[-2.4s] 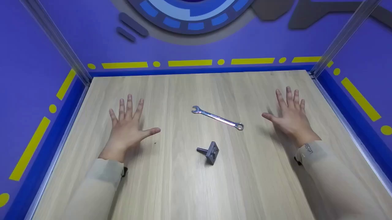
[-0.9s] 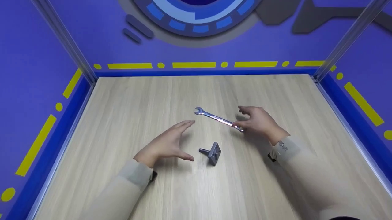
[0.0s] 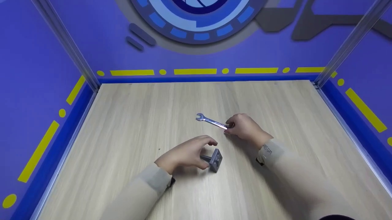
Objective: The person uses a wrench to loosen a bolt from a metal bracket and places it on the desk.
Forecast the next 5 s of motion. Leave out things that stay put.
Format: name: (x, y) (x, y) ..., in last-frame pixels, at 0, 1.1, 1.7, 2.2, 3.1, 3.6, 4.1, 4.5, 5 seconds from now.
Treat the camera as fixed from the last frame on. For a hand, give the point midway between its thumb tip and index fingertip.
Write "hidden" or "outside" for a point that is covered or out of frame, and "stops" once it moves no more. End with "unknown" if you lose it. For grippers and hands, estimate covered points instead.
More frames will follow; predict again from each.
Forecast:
silver combination wrench: (221, 125) (224, 122) (228, 113) (226, 109) (216, 116) (216, 117) (219, 124) (226, 118) (222, 113)
square gray metal bracket: (215, 160) (213, 152) (202, 128) (193, 115) (192, 107) (192, 108) (194, 122) (190, 121) (194, 106)
silver hex bolt: (218, 161) (216, 153) (204, 127) (194, 113) (195, 105) (195, 107) (198, 120) (192, 120) (196, 104)
left hand: (214, 156) (214, 154) (203, 130) (193, 116) (192, 110) (192, 111) (196, 119) (193, 117) (194, 109)
right hand: (228, 130) (232, 128) (233, 119) (233, 115) (225, 123) (224, 125) (227, 129) (233, 124) (231, 121)

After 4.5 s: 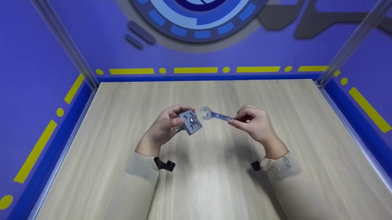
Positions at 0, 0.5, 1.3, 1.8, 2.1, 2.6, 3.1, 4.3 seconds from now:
silver combination wrench: (227, 119) (223, 113) (223, 119) (230, 130) (236, 122) (234, 111) (225, 115) (228, 133)
square gray metal bracket: (190, 122) (194, 106) (199, 112) (207, 135) (205, 135) (198, 108) (199, 109) (204, 140)
silver hex bolt: (192, 120) (197, 104) (202, 110) (210, 134) (208, 133) (200, 106) (202, 106) (207, 138)
left hand: (193, 118) (194, 110) (198, 113) (209, 129) (205, 130) (196, 112) (197, 113) (205, 135)
right hand: (234, 124) (232, 121) (231, 126) (235, 133) (244, 126) (243, 119) (235, 123) (233, 136)

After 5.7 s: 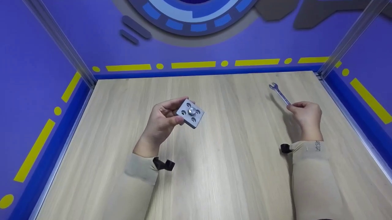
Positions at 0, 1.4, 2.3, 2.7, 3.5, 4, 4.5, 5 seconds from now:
silver combination wrench: (286, 101) (290, 114) stops
square gray metal bracket: (190, 114) (194, 113) (203, 104) (204, 103) (206, 105) stops
silver hex bolt: (192, 111) (196, 112) (207, 103) (208, 102) (210, 103) stops
left hand: (188, 111) (193, 111) (204, 103) (205, 102) (208, 104) stops
right hand: (290, 108) (293, 109) (210, 104) (208, 105) (212, 106) (211, 108) (215, 108) (212, 109)

